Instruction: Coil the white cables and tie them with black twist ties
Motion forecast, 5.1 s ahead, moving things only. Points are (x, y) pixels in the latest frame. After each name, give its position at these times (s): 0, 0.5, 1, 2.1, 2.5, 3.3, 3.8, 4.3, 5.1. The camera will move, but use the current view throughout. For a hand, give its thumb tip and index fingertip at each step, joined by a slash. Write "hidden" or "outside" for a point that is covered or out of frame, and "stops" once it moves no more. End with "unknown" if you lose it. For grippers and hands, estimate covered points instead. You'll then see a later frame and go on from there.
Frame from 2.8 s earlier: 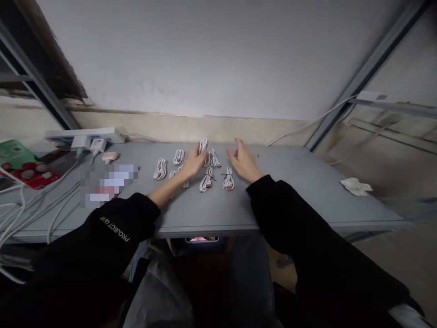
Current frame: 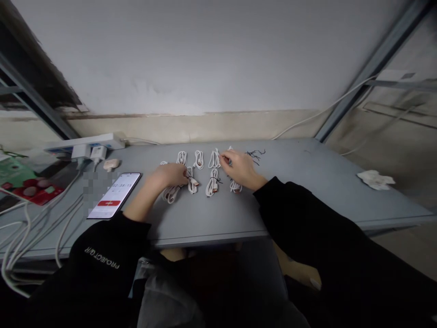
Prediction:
coiled white cable: (172, 192) (184, 164) (209, 157) (220, 156) (223, 155) (214, 153) (210, 148) (201, 158) (164, 184)
black twist tie: hidden (186, 163) (211, 157) (222, 156) (221, 156) (219, 155) (223, 149) (248, 154) (248, 153)
left hand: (186, 180)/(184, 181) (192, 159)/(188, 162) (211, 146)/(216, 157) (223, 170)/(216, 148) (216, 167)/(221, 154) (208, 154)/(212, 156) (206, 152)/(211, 151) (208, 160)/(208, 157) (181, 180)/(176, 174)
right hand: (221, 157)/(222, 165) (212, 165)/(213, 168) (214, 163)/(213, 160) (225, 154)/(227, 164) (222, 156)/(226, 166) (219, 158)/(222, 167) (226, 150)/(226, 157) (253, 150)/(252, 156) (252, 153)/(258, 151)

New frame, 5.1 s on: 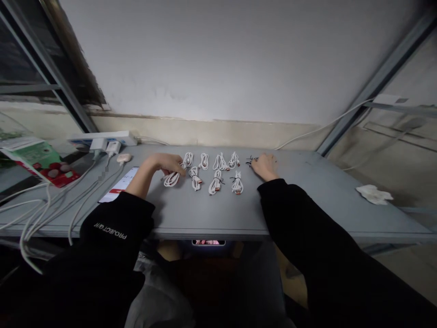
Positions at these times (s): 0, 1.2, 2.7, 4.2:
coiled white cable: (172, 179) (179, 187) stops
coiled white cable: (196, 180) (196, 180) (203, 183) (220, 165)
black twist tie: (195, 177) hidden hidden (218, 164)
left hand: (187, 177)/(183, 171) (193, 176)/(197, 172) (209, 181)/(202, 180) (220, 158)/(213, 170)
right hand: (255, 160)/(261, 158) (255, 159)/(259, 160) (253, 158)/(256, 160) (217, 170)/(216, 164)

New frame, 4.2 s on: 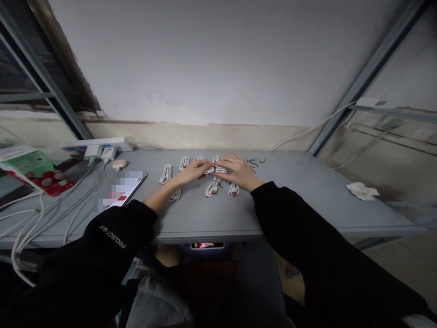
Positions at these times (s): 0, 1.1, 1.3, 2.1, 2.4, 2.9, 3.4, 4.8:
coiled white cable: (216, 169) (213, 169) (212, 170) (210, 163) (210, 162) (213, 162) (213, 163) hidden
black twist tie: (214, 168) (216, 167) (216, 168) (216, 163) (216, 162) (214, 162) (214, 164) (245, 151)
left hand: (215, 162)/(209, 173) (214, 170)/(214, 168) (213, 171)/(214, 168) (217, 167)/(214, 156) (218, 167)/(219, 167) (215, 160)/(214, 169) (218, 159)/(216, 170) unknown
right hand: (214, 173)/(213, 167) (218, 165)/(219, 170) (217, 165)/(218, 171) (218, 163)/(217, 166) (219, 162)/(218, 164) (218, 167)/(212, 166) (214, 172)/(211, 170) (244, 152)/(243, 154)

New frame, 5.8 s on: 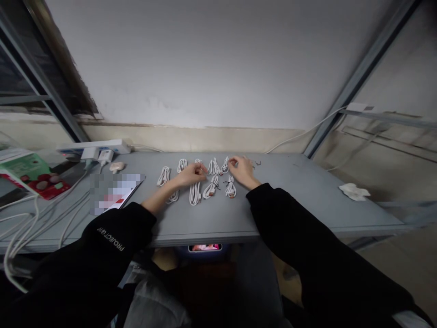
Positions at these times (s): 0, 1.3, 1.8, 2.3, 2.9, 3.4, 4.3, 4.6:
coiled white cable: (211, 188) (211, 188) (213, 180) (210, 165) (211, 164) (212, 165) (207, 164) (207, 163)
black twist tie: (215, 185) (215, 185) (214, 178) (212, 168) stops
left hand: (205, 179)/(206, 174) (211, 165)/(207, 175) (219, 189)/(215, 174) (209, 171)/(208, 174) (209, 170)/(209, 174) (212, 169)/(210, 174) (209, 157)/(208, 171) (210, 158)/(206, 170)
right hand: (229, 163)/(229, 164) (213, 177)/(214, 178) (215, 170)/(217, 171) (215, 165)/(219, 160) (211, 173)/(214, 175) (216, 173)/(217, 174) (210, 169)/(212, 175) (212, 169)/(214, 175)

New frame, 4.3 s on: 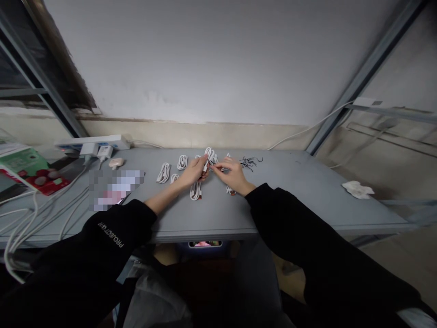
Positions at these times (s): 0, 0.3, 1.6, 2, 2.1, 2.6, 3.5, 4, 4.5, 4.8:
coiled white cable: (207, 160) (208, 159) (206, 169) (210, 175) (210, 176) (214, 181) (213, 184) stops
coiled white cable: (230, 190) (230, 190) (230, 190) (230, 190) (230, 190) (230, 190) (230, 181) (226, 169) (218, 155) (218, 153)
black twist tie: (210, 165) (211, 166) (249, 149) hidden hidden hidden hidden hidden hidden hidden
black twist tie: hidden hidden (230, 179) (230, 179) (230, 179) (230, 179) (227, 177) (225, 168) (216, 160) (216, 160)
left hand: (209, 153)/(208, 168) (210, 154)/(206, 166) (214, 163)/(213, 164) (218, 172)/(212, 159) (218, 178)/(212, 157) (221, 186)/(221, 166) (221, 195)/(218, 165) (225, 180)/(224, 168) (218, 166)/(217, 162) (215, 163)/(217, 160)
right hand: (210, 166)/(212, 171) (212, 165)/(214, 172) (256, 152)/(253, 154) (254, 153)/(251, 154) (245, 152)/(243, 154) (228, 168)/(234, 174) (219, 162)/(225, 167) (230, 148)/(232, 156) (226, 146)/(220, 162) (214, 162)/(216, 170)

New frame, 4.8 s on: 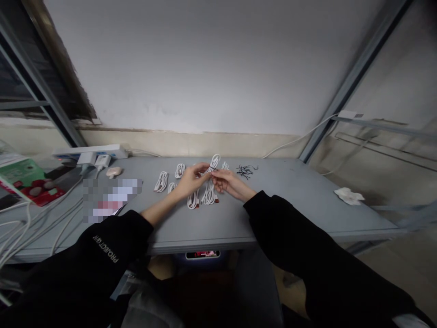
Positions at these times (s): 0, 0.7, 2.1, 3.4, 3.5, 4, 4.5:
coiled white cable: (214, 166) (213, 166) (201, 164) (218, 176) (222, 176) (232, 192) (232, 192)
black twist tie: (213, 169) (215, 167) (231, 156) hidden hidden hidden hidden
left hand: (212, 172)/(214, 169) (211, 168)/(214, 169) (201, 169)/(202, 169) (218, 186)/(222, 175) (221, 189)/(223, 175) (205, 165)/(205, 161) (198, 162)/(198, 158)
right hand: (211, 171)/(214, 179) (215, 171)/(215, 171) (232, 158)/(234, 160) (218, 171)/(219, 164) (219, 165)/(224, 170) (219, 179)/(225, 182) (223, 184)/(224, 183)

